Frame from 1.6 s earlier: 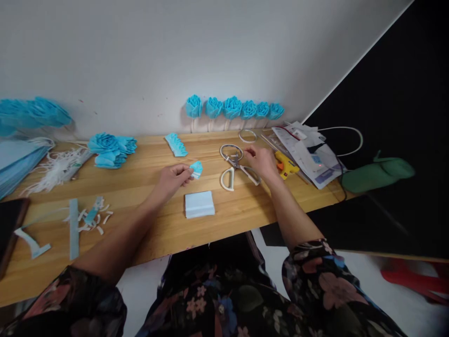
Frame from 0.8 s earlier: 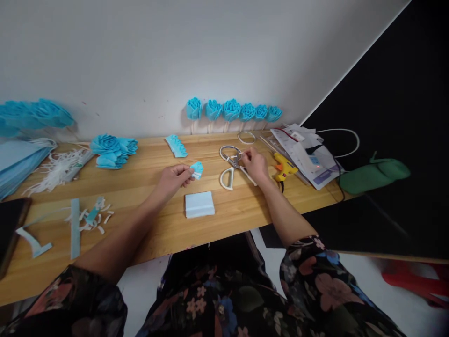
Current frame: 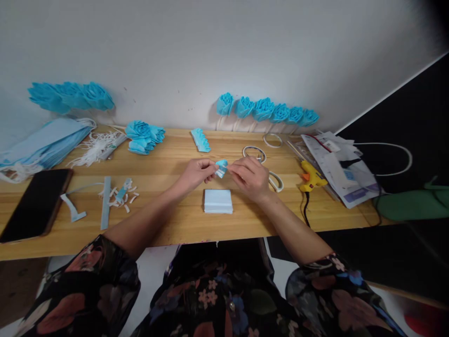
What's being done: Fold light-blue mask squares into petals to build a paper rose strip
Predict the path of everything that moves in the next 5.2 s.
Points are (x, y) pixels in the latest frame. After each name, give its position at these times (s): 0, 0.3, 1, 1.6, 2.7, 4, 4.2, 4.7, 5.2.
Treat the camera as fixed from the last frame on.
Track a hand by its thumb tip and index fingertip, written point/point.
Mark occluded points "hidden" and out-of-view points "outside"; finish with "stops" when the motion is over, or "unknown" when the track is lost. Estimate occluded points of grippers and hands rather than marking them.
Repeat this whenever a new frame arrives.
folded light-blue mask petal: (221, 168) (220, 168) (219, 168) (219, 162) (215, 160) (216, 168) (217, 169) (216, 166) (216, 164)
left hand: (221, 167)/(215, 174) (220, 167)/(215, 174) (220, 166)/(215, 174) (218, 161)/(215, 168) (213, 160)/(212, 164) (221, 169)/(215, 173) (221, 169)/(214, 174) (219, 167)/(211, 172) (219, 165)/(212, 170)
right hand: (231, 170)/(224, 169) (228, 171)/(222, 171) (227, 171)/(220, 171) (231, 161)/(227, 150) (217, 167)/(213, 150) (218, 162)/(215, 151) (219, 162)/(215, 152) (249, 149)/(244, 147) (252, 163)/(251, 161)

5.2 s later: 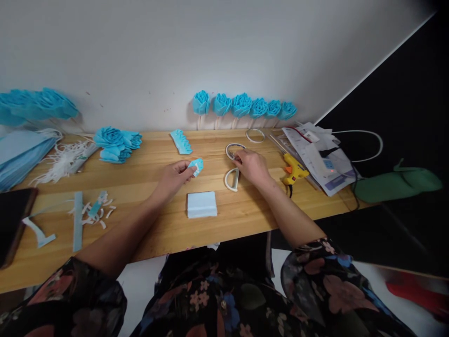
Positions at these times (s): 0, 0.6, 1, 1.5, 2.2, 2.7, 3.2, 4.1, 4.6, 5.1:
folded light-blue mask petal: (196, 167) (195, 166) (195, 164) (196, 165) (197, 166) (196, 168) (198, 167) (200, 166) (204, 167) (207, 172)
right hand: (235, 161)/(234, 159) (239, 157)/(238, 158) (216, 163)/(211, 162) (210, 164)/(205, 164) (207, 165)/(204, 167) (206, 168)/(200, 166) (205, 166)/(200, 156) (205, 166)/(202, 155) (203, 168)/(200, 157) (200, 173)/(197, 159)

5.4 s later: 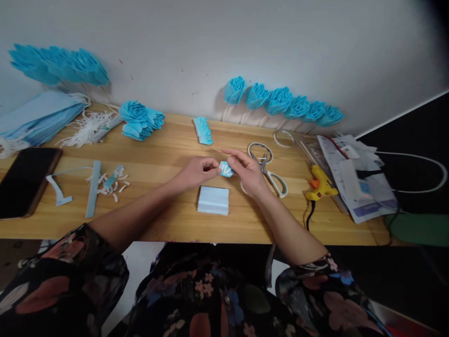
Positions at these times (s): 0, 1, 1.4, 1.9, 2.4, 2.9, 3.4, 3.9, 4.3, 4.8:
folded light-blue mask petal: (226, 168) (225, 169) (223, 162) (219, 164) (220, 160) stops
left hand: (222, 171)/(216, 175) (221, 170)/(216, 173) (218, 163)/(213, 168) (224, 170)/(219, 170) (224, 165)/(218, 166) (223, 167)/(218, 168) (222, 169)/(215, 172) (222, 167)/(218, 168) stops

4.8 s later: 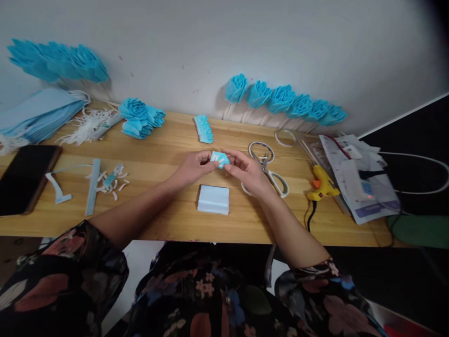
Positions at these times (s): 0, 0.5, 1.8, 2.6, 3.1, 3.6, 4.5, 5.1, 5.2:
folded light-blue mask petal: (220, 159) (222, 160) (223, 165) (224, 167) (223, 171) (223, 170) (222, 169) (220, 174) (220, 175)

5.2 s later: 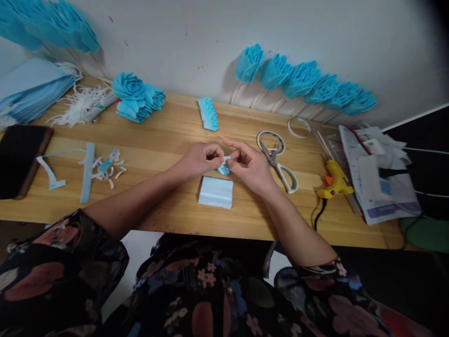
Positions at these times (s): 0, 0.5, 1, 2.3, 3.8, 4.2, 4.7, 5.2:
folded light-blue mask petal: (224, 166) (228, 162) (227, 165) (227, 163) (229, 148) (229, 150) (227, 148) (225, 146)
left hand: (224, 161)/(220, 163) (224, 158)/(226, 159) (227, 162)/(220, 164) (226, 163)/(219, 162) (225, 153)/(218, 157) (226, 159)/(219, 159) (223, 156)/(216, 156) (224, 154)/(215, 155)

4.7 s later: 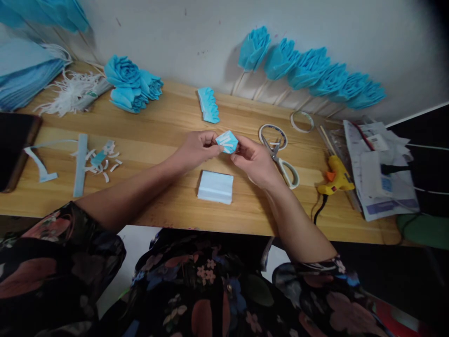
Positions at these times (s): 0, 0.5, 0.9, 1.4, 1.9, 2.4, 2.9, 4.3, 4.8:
folded light-blue mask petal: (227, 141) (226, 139) (228, 147) (228, 156) (227, 160) (225, 157) stops
left hand: (224, 150)/(216, 150) (224, 147)/(215, 148) (225, 154)/(218, 154) (227, 153)/(221, 157) stops
right hand: (227, 157)/(222, 135) (228, 152)/(226, 131) (233, 148)/(228, 135) (228, 152)/(224, 136) (228, 154)/(222, 139) (226, 154)/(222, 138) (228, 154)/(224, 135) (225, 156)/(221, 138) (229, 153)/(223, 137)

